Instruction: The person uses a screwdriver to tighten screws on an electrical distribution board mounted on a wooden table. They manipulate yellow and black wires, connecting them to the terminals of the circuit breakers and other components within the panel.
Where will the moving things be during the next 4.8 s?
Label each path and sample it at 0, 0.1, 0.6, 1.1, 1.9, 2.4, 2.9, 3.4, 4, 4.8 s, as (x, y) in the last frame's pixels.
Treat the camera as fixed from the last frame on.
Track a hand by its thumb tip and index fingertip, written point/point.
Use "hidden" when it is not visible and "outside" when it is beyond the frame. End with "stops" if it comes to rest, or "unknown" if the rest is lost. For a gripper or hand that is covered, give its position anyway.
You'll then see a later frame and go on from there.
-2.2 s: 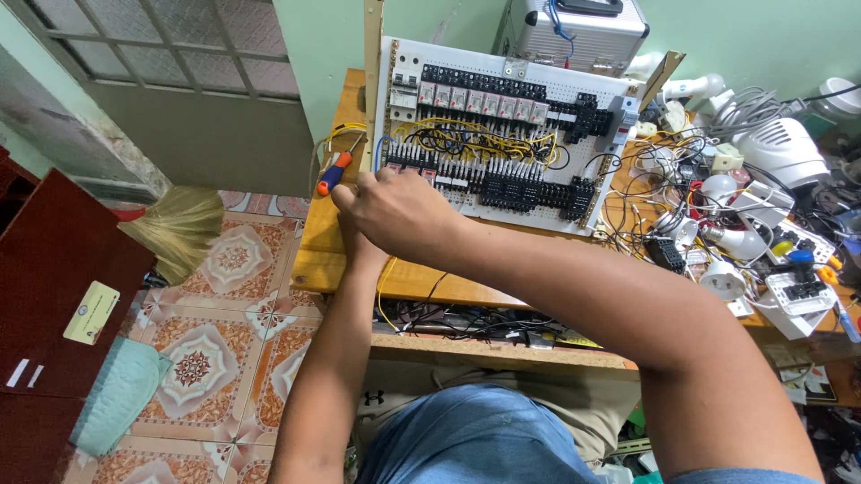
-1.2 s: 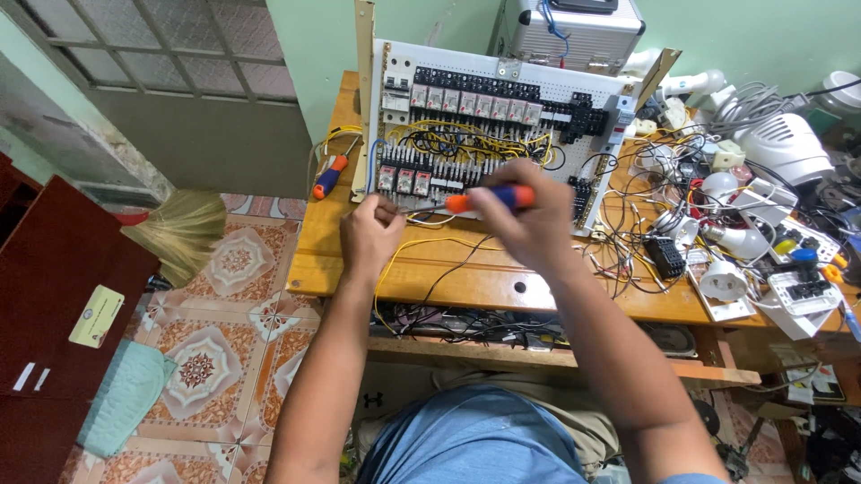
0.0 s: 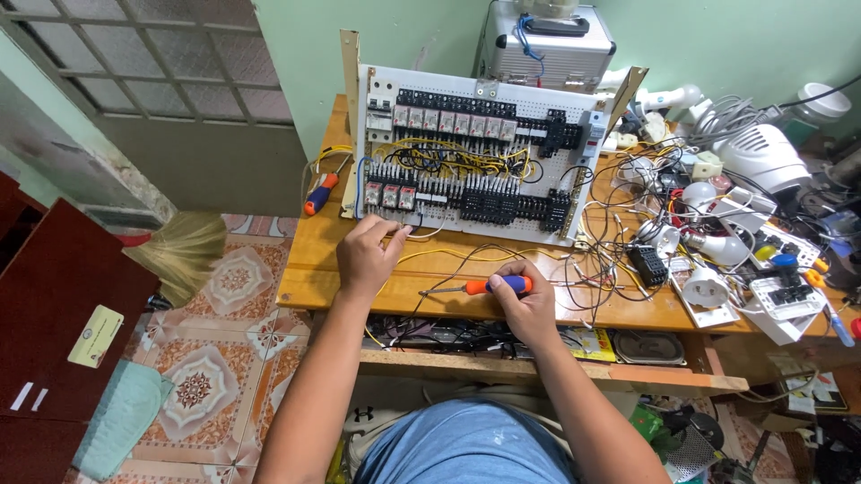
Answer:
orange and blue screwdriver: (478, 286) (478, 286) (476, 286) (475, 287) (471, 289) (472, 289) (470, 288) (469, 289) (471, 286) (423, 233)
right hand: (493, 275)/(498, 276) (493, 276)/(498, 276) (490, 277)/(496, 278) (488, 278)/(495, 279) (487, 280)/(493, 280) (486, 280)/(493, 281) (485, 280)/(492, 280) (486, 280)/(491, 280) (487, 279)/(493, 278) (425, 245)/(433, 235)

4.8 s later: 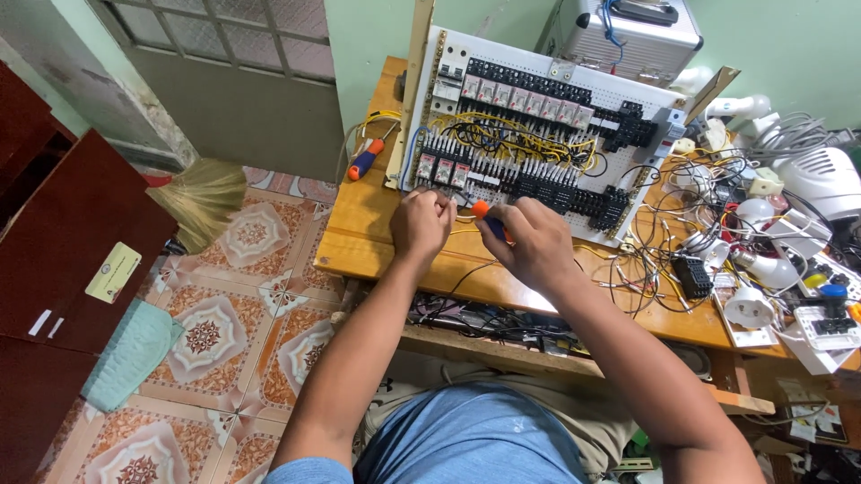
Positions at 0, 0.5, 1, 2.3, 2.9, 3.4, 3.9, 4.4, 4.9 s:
orange and blue screwdriver: (482, 211) (471, 205) hidden hidden hidden hidden hidden hidden (500, 190)
right hand: (481, 223)/(492, 214) (467, 219)/(479, 209) (437, 223)/(429, 214) (426, 207)/(414, 203) (433, 210)/(417, 208) (427, 211)/(421, 207) (432, 215)/(424, 212) (466, 198)/(473, 197) (505, 193)/(508, 190)

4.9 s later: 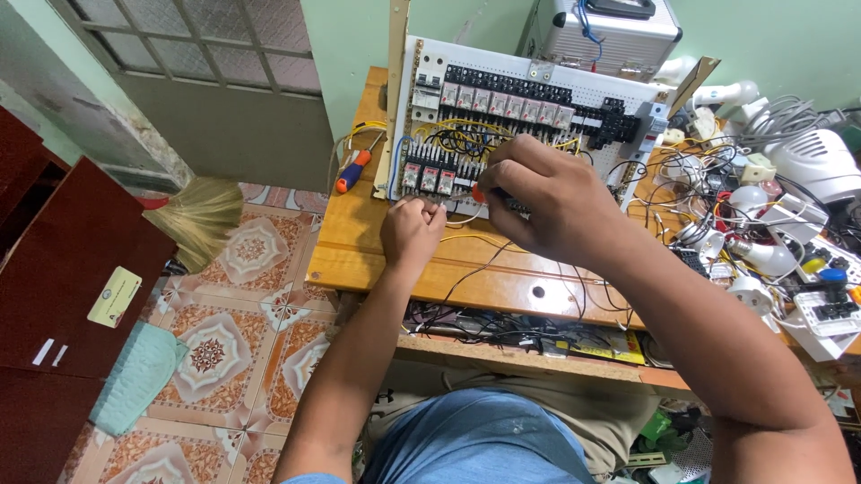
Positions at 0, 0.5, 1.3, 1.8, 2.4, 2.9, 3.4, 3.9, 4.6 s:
left hand: (442, 214)/(434, 218) (440, 214)/(434, 218) (442, 210)/(436, 214) (424, 218)/(429, 211) (427, 216)/(429, 210) (430, 217)/(430, 212) stops
right hand: (486, 196)/(488, 193) (470, 201)/(476, 200) (455, 210)/(460, 214) (424, 233)/(425, 232) (421, 218)/(413, 209) (426, 221)/(416, 209) (428, 213)/(420, 201) (424, 218)/(419, 206) (429, 220)/(421, 206)

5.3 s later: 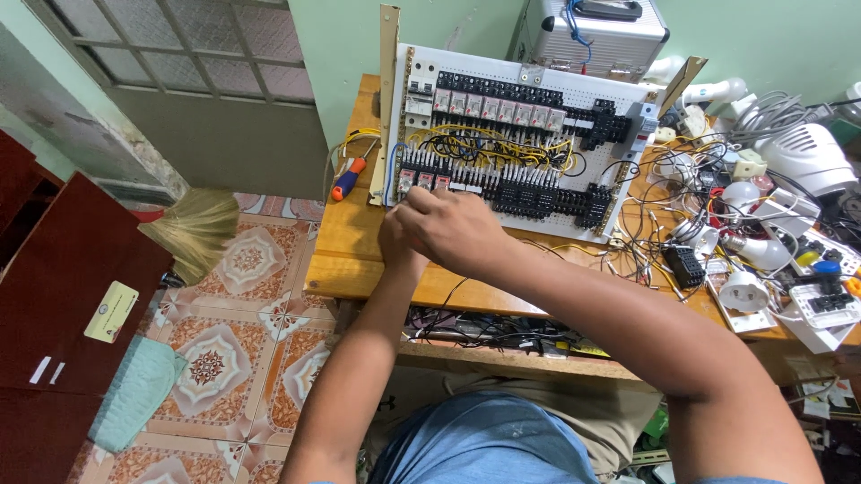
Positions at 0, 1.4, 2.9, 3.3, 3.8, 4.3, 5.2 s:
orange and blue screwdriver: hidden (602, 298) (694, 333) (726, 260) hidden hidden (681, 205)
left hand: (423, 220)/(424, 218) (414, 212)/(394, 196) (413, 220)/(417, 215) stops
right hand: (409, 227)/(410, 221) (637, 270)/(634, 281) (736, 296)/(722, 294) (697, 262)/(703, 250) (656, 228)/(649, 225) (651, 245)/(644, 244) (672, 223)/(669, 217)

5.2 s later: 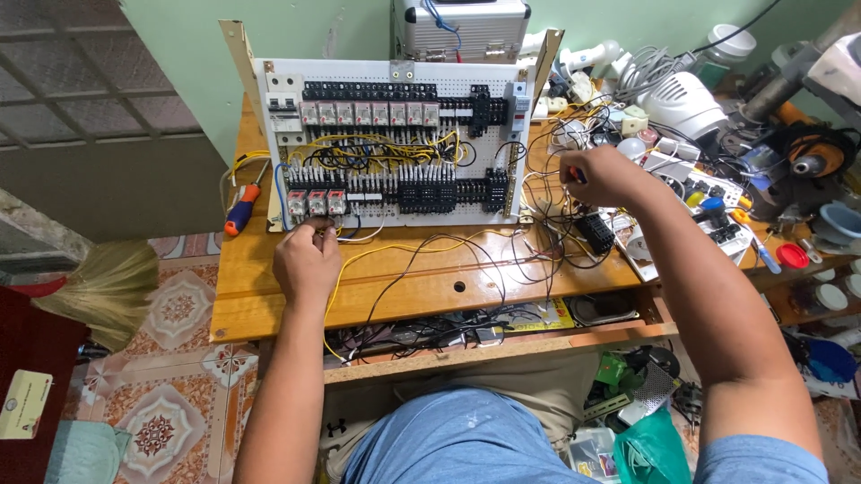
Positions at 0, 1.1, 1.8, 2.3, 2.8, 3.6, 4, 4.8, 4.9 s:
orange and blue screwdriver: (576, 173) hidden (516, 215) (388, 249) (391, 260) (397, 267) (398, 267) (363, 254) (357, 252)
short yellow wire: (549, 181) (557, 200) (463, 216) (363, 240) (353, 237) (343, 237) stops
left hand: (326, 235)/(328, 230) (326, 235)/(328, 230) (354, 236)/(355, 229) (362, 239)/(358, 230) (330, 244)/(329, 248) (319, 239)/(320, 239) stops
right hand: (571, 192)/(568, 187) (579, 203)/(576, 201) (478, 226)/(477, 217) (373, 252)/(369, 247) (386, 275)/(382, 258) (383, 282)/(380, 264) (383, 282)/(380, 263) (410, 269)/(375, 249) (406, 254)/(381, 246)

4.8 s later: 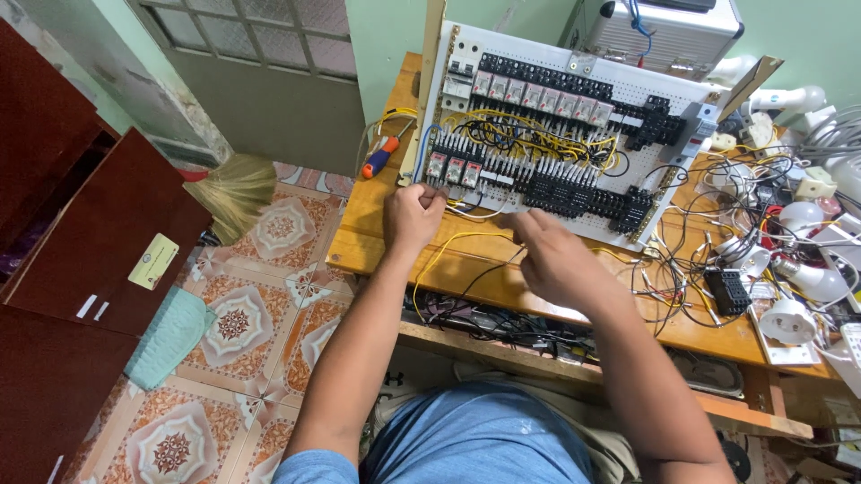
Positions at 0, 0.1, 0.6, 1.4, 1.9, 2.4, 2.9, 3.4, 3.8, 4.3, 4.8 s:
orange and blue screwdriver: (493, 229) (490, 225) (474, 204) (428, 213) hidden hidden hidden hidden (564, 197) (565, 214) (568, 212)
right hand: (531, 259)/(502, 229) (538, 242)/(516, 227) (457, 210)/(466, 203) (416, 219)/(420, 218) (423, 192)/(413, 194) (422, 194)/(418, 198) (416, 190)/(418, 197) (422, 192)/(435, 181) (584, 182)/(589, 186) (593, 204)/(595, 211) (593, 203)/(595, 210)

